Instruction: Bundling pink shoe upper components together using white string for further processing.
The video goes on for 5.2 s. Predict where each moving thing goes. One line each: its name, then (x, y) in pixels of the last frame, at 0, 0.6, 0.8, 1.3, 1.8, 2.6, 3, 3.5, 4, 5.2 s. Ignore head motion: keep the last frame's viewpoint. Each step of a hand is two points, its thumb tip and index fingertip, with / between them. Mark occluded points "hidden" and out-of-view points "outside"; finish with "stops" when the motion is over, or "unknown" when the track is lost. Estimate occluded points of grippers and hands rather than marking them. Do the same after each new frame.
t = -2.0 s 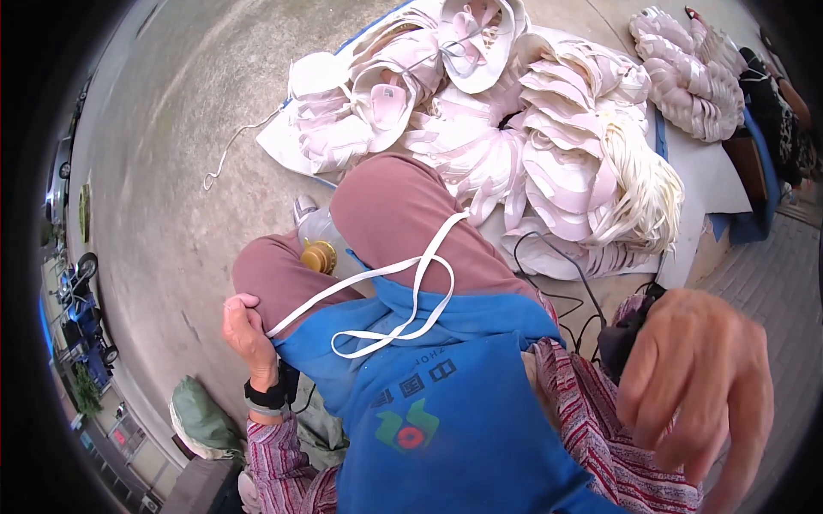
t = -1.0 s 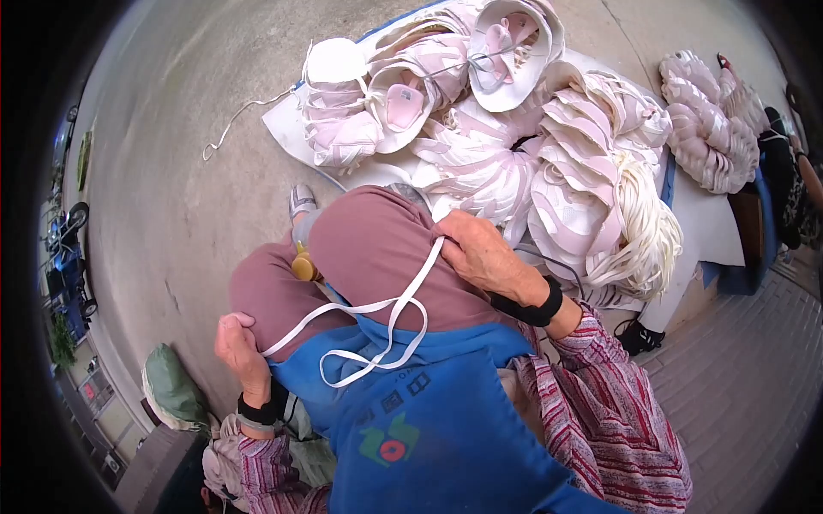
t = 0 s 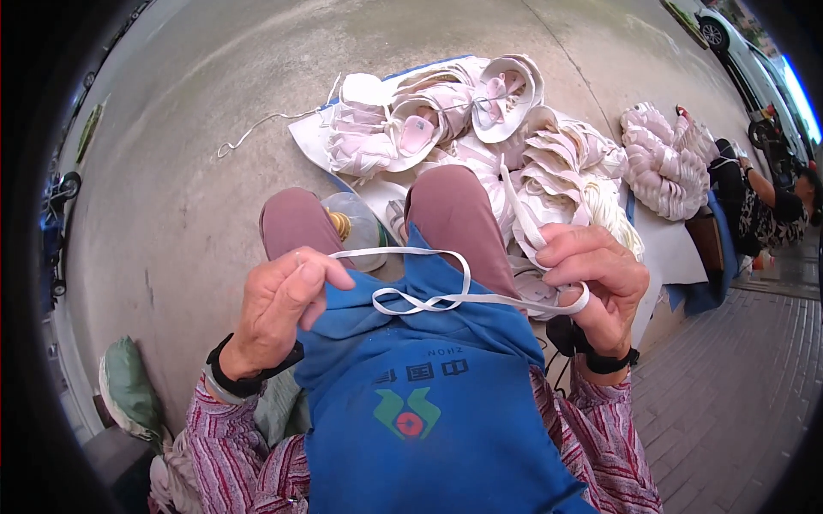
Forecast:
flat white string: (444, 299) (450, 298) (457, 305) (453, 287) (419, 281) (407, 269) stops
green woven sack: (279, 409) (279, 409) (279, 409) (279, 409) (279, 409) (292, 446) (296, 436) (299, 426) (305, 414) (283, 336)
left hand: (311, 267)/(343, 284) (413, 223)/(458, 227) (406, 238)/(436, 269) (355, 237)/(372, 225) (311, 255)/(336, 233) (290, 434)/(298, 430) (273, 481)/(273, 472) (293, 464)/(294, 462) (299, 432)/(297, 427) (343, 222)/(341, 215)
right hand: (559, 293)/(549, 277) (509, 353)/(498, 349) (515, 331)/(500, 279) (374, 276)/(367, 236) (345, 255)/(343, 254) (446, 138)/(451, 150) (446, 137)/(454, 151) (447, 139)/(456, 153) (465, 156)/(473, 164) (451, 156)/(462, 163)

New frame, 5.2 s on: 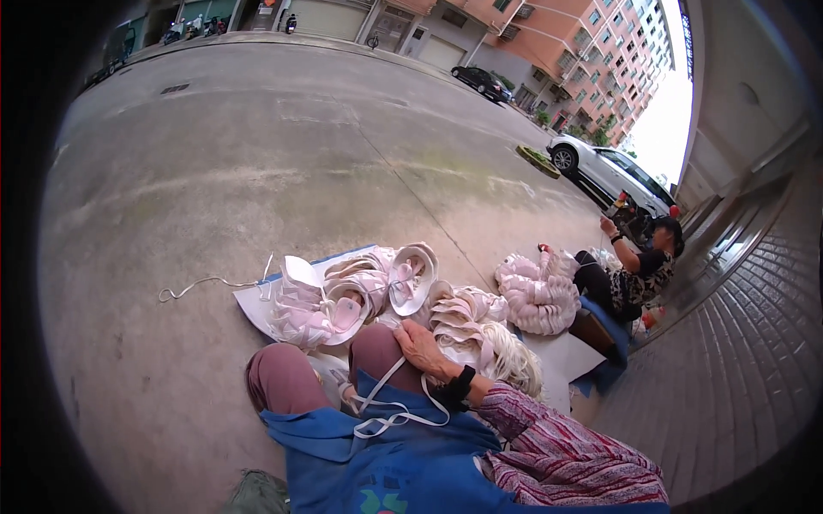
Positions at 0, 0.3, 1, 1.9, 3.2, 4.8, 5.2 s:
green woven sack: (257, 495) (257, 495) (257, 495) (257, 495) (257, 495) (257, 495) outside
bundle of pink shoe uppers: hidden hidden hidden hidden outside (350, 395) (361, 394)
bundle of pink shoe uppers: hidden hidden hidden hidden hidden (289, 303) (308, 295)
left hand: (288, 399)/(284, 393) (299, 392)/(296, 387) (315, 391)/(311, 387) (297, 359)/(293, 360) unknown
right hand: (397, 329)/(403, 335) (396, 330)/(402, 335) (399, 332)/(403, 337) (399, 336)/(405, 343) (383, 313)/(386, 325) (453, 324)/(435, 325) (449, 341)/(431, 341)

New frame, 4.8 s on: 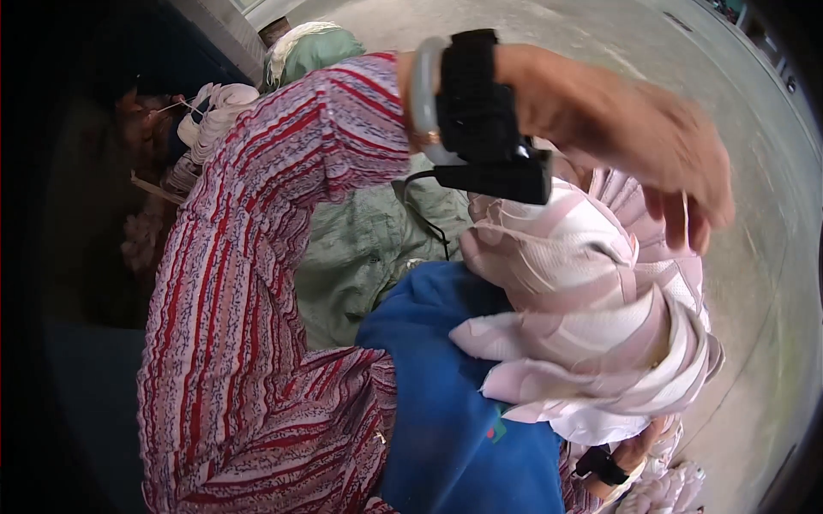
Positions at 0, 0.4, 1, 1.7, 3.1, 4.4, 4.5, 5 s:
green woven sack: (366, 251) (372, 242) (381, 259) (380, 238) stops
bundle of pink shoe uppers: (579, 308) (581, 318) (573, 336) (537, 348) (626, 415) (610, 395) (610, 394) (605, 371)
bundle of pink shoe uppers: (649, 225) (667, 242) (681, 266) (632, 256) (667, 367) (663, 354) (662, 354) (664, 345)
left hand: (723, 201)/(703, 208) (426, 181)/(426, 177) (391, 237)/(391, 233) (479, 185)/(499, 191) (686, 324)/(680, 317) (628, 405)/(634, 394) (625, 404)/(630, 394) (648, 311)/(640, 302)
right hand: (657, 407)/(655, 388) (641, 404)/(640, 385) (611, 347)/(609, 333) (625, 423)/(628, 407) (654, 458)/(661, 449) (642, 439)/(629, 434) (645, 431)/(631, 426) (639, 380)/(632, 377)

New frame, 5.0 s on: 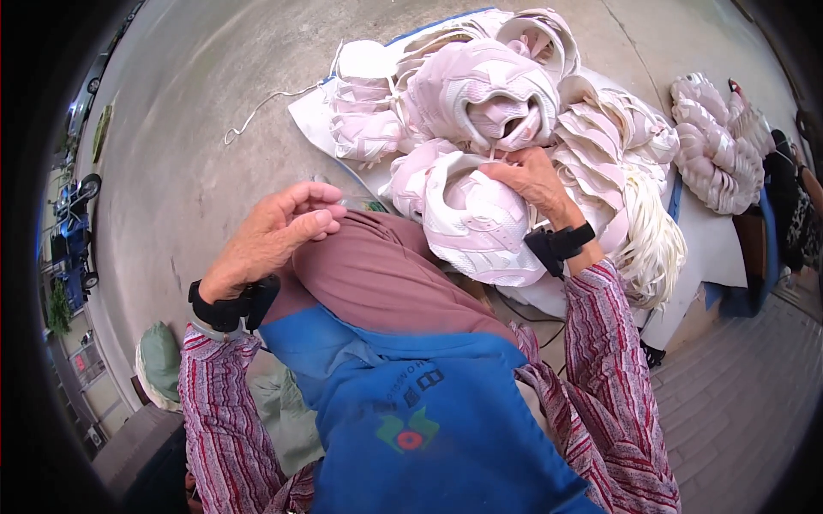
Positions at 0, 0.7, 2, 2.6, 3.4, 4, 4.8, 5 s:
bundle of pink shoe uppers: (463, 212) (461, 192) (462, 181) (462, 181) (458, 153) (456, 157) (441, 136) (419, 89)
bundle of pink shoe uppers: (482, 93) (455, 84) (477, 53) stops
flat white string: hidden hidden hidden hidden hidden hidden (460, 94) (489, 62)
left hand: (327, 214)/(338, 199) (279, 187)/(287, 181) (305, 186)/(306, 180) (272, 236)/(279, 221) (246, 310)/(243, 289) (243, 309)/(244, 292) (238, 294)/(242, 279) (248, 282)/(246, 261)
right hand: (487, 169)/(491, 167) (539, 144)/(526, 133) (760, 350)/(770, 335) unknown

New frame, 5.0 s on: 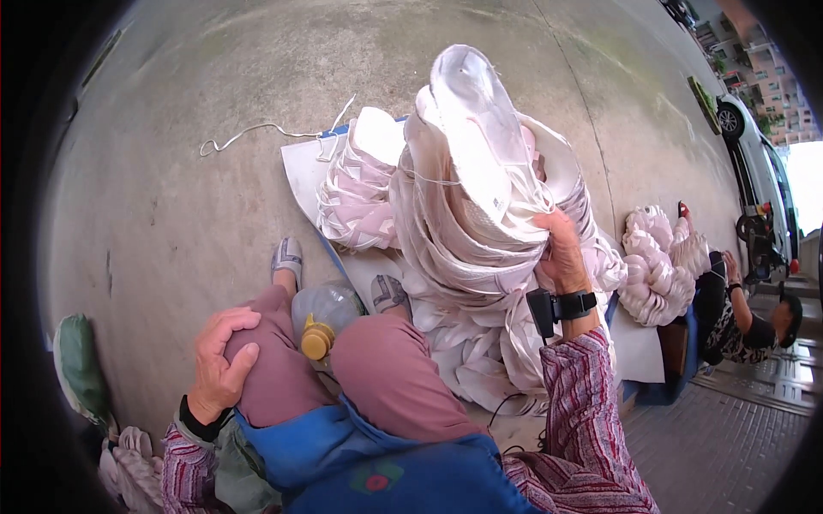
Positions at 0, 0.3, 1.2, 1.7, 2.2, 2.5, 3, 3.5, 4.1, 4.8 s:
bundle of pink shoe uppers: (469, 206) (500, 300) (461, 287) (486, 310) (495, 305) (507, 307) (506, 311) (507, 317) (508, 330) (507, 328)
flat white string: (538, 206) (541, 264) (472, 280) (506, 312) (508, 300) (518, 299) (519, 302) (518, 302) (519, 306) (504, 306)
left hand: (256, 352)/(251, 322) (372, 386)/(350, 299) (456, 314)/(457, 275) (495, 331)/(495, 298) (498, 309)/(482, 303) (517, 288)/(501, 292) (509, 303)/(500, 299) (515, 298)/(499, 297) (526, 211)/(523, 219) (513, 277)/(505, 277)
right hand: (538, 220)/(525, 208) (541, 295)/(529, 287) (489, 294)/(483, 280) (513, 338)/(511, 325) (514, 321)/(515, 306) (520, 323)/(529, 303) (543, 317)/(539, 310) (539, 334)/(534, 327) (544, 287)/(536, 288) (508, 290)/(517, 288)

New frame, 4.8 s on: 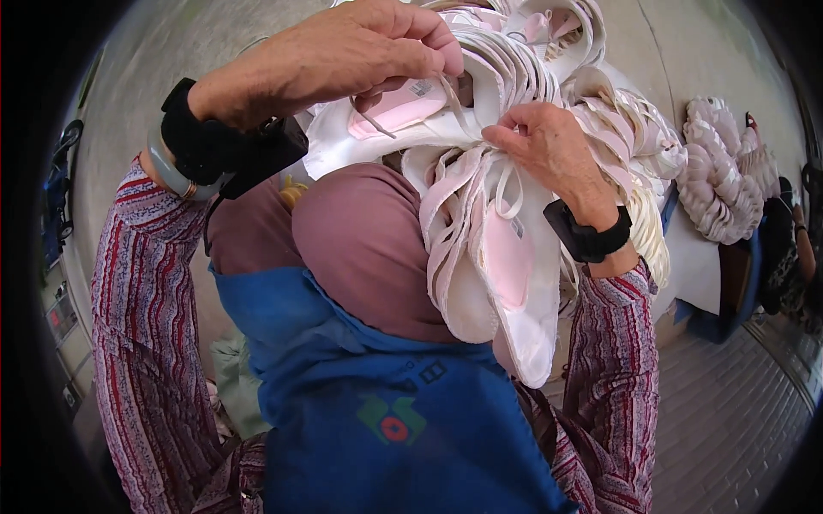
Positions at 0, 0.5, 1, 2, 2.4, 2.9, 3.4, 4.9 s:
bundle of pink shoe uppers: (478, 173) (471, 164) (477, 167) (514, 156) (487, 139) (490, 157) (490, 155) (503, 164)
flat white string: (478, 144) (472, 152) (513, 145) (499, 109) (471, 96) (672, 115) (636, 32) (495, 70)
left hand: (446, 72)/(448, 84) (373, 169)/(356, 178) (439, 144)/(428, 143) outside/(447, 59) outside/(435, 35) outside/(433, 2) (542, 68)/(521, 71) (518, 74)/(490, 126)
right hand: (496, 131)/(517, 134) (506, 135)/(511, 139) (601, 105)/(597, 121) (577, 64)/(569, 76) (509, 125)/(512, 143) (775, 101)/(764, 108) unknown

